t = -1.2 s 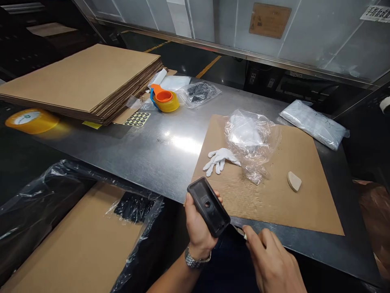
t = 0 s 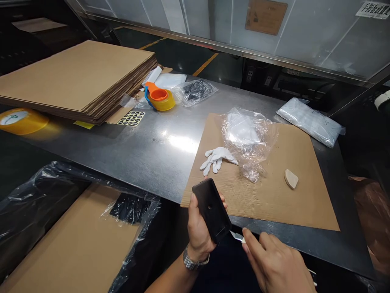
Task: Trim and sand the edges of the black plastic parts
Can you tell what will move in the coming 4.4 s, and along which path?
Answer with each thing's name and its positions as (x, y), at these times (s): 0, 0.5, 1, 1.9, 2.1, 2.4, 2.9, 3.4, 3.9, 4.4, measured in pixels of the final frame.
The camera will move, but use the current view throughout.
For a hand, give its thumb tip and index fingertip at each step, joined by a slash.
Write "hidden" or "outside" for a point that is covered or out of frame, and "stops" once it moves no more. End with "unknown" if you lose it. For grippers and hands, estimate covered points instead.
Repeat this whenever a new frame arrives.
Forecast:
black rectangular plastic shell: (212, 211) (214, 210) (215, 210) (217, 209) (223, 214) (230, 221) (234, 235) (239, 234) (242, 233) (237, 216)
cream-handled utility knife: (244, 241) (249, 237) (247, 239) (256, 216) (274, 197) (284, 201) stops
left hand: (195, 192)/(208, 179) (202, 188)/(221, 191) (203, 189)/(219, 185) (207, 189)/(227, 197) (217, 191)/(234, 203) (227, 196)/(242, 210) (238, 206)/(250, 215) (235, 204)/(253, 224) (239, 206)/(249, 215) (232, 191)/(246, 211)
right hand: (249, 247)/(245, 231) (255, 242)/(250, 233) (251, 241)/(255, 251) (256, 214)/(252, 222) (273, 198)/(271, 195) (263, 210)/(258, 201) (230, 241)/(230, 229) (248, 218)/(245, 198) (251, 207)/(252, 229) (240, 237)/(240, 199)

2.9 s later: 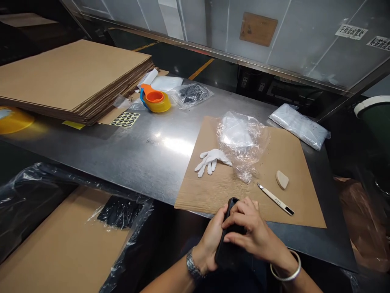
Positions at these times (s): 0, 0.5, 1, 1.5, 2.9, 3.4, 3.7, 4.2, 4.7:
black rectangular plastic shell: (227, 232) (231, 231) (234, 230) (230, 215) (233, 200) stops
small clear plastic bag: hidden hidden hidden hidden (239, 164) (233, 185) (238, 197) (235, 203) (222, 194)
left hand: (231, 205)/(242, 213) (229, 204)/(245, 222) (232, 205)/(242, 214) (225, 191)/(238, 210) (237, 166)/(240, 163) (228, 177)/(230, 173) (234, 191)/(237, 194) (230, 198)/(225, 206) (216, 190)/(211, 186)
right hand: (223, 238)/(223, 227) (240, 216)/(238, 197) (244, 205)/(244, 227) (233, 235)/(233, 199) (242, 172)/(239, 176) (242, 198)/(234, 197) (241, 195)/(239, 202) (243, 199)/(243, 205) (234, 199)/(226, 200)

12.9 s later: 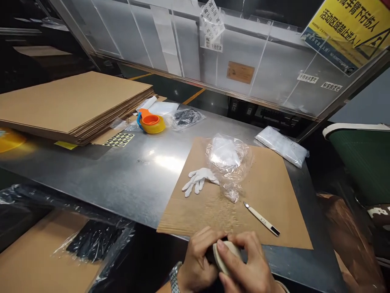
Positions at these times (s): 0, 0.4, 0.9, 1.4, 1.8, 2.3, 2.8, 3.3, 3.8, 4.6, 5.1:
black rectangular plastic shell: (213, 252) (216, 254) (208, 280) (214, 281) (217, 264) (211, 252) (215, 256) (213, 252) (212, 246) (212, 243) (220, 264)
beige wedge-shaped sanding pad: (227, 256) (244, 247) (219, 283) (236, 292) (244, 259) (216, 290) (218, 258) (208, 271) (207, 290) (246, 217) (246, 217)
left hand: (222, 256)/(230, 245) (218, 260)/(226, 250) (217, 289)/(218, 291) outside (216, 291)/(225, 272) (214, 230)/(221, 243) (206, 234)/(232, 248) (200, 225)/(227, 238) (206, 221)/(220, 236) (219, 254)/(219, 229) (218, 258)/(226, 239)
right hand: (232, 274)/(226, 244) (240, 258)/(238, 231) outside/(217, 272) outside/(221, 284) (246, 275)/(239, 249) outside/(214, 276) (224, 264)/(212, 244) (208, 279)/(200, 259) outside/(200, 282) (235, 236)/(234, 219) (233, 250)/(233, 234)

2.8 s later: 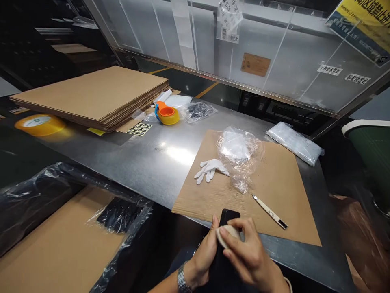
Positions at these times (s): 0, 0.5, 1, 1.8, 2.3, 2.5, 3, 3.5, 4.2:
black rectangular plastic shell: (224, 236) (223, 232) (222, 227) (223, 224) (230, 243) (227, 253) (228, 258) (228, 257) (202, 232)
beige wedge-shaped sanding pad: (228, 237) (218, 248) (217, 263) (253, 208) stops
left hand: (217, 216)/(240, 232) (212, 208)/(237, 222) (217, 206)/(230, 220) (229, 234)/(229, 213) (229, 236)/(236, 223) (226, 231)/(240, 239) (229, 238)/(238, 253) (229, 238)/(238, 254) (202, 212)/(213, 224)
right hand: (234, 243)/(224, 223) (219, 253)/(212, 235) (221, 270)/(212, 254) (244, 222)/(243, 206) (243, 232)/(242, 219) (241, 239)/(239, 226) (240, 245)/(243, 246) (239, 244)/(239, 241) (265, 203)/(264, 203)

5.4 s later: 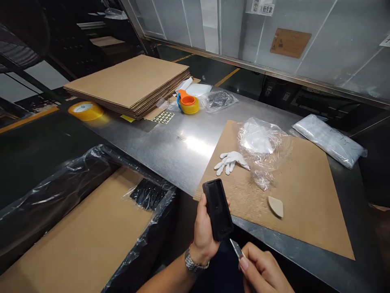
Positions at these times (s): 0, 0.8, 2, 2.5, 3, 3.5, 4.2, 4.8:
black rectangular plastic shell: (218, 209) (214, 210) (209, 210) (207, 208) (214, 210) (216, 212) (194, 219) (194, 219)
cream-handled utility knife: (243, 260) (230, 256) (227, 254) (236, 246) (235, 242) (242, 243) (226, 254) (225, 253)
left hand: (206, 193)/(226, 198) (201, 196)/(222, 198) (193, 201)/(212, 195) (189, 200)/(212, 197) (205, 195)/(220, 198) (204, 198)/(222, 200) (172, 226)/(183, 195) (173, 225)/(181, 195)
right hand: (239, 260)/(243, 280) (226, 254)/(229, 279) (223, 250)/(224, 274) (230, 245)/(232, 264) (236, 247)/(231, 255) (242, 249)/(235, 249) (233, 258)/(227, 243) (229, 263)/(227, 243)

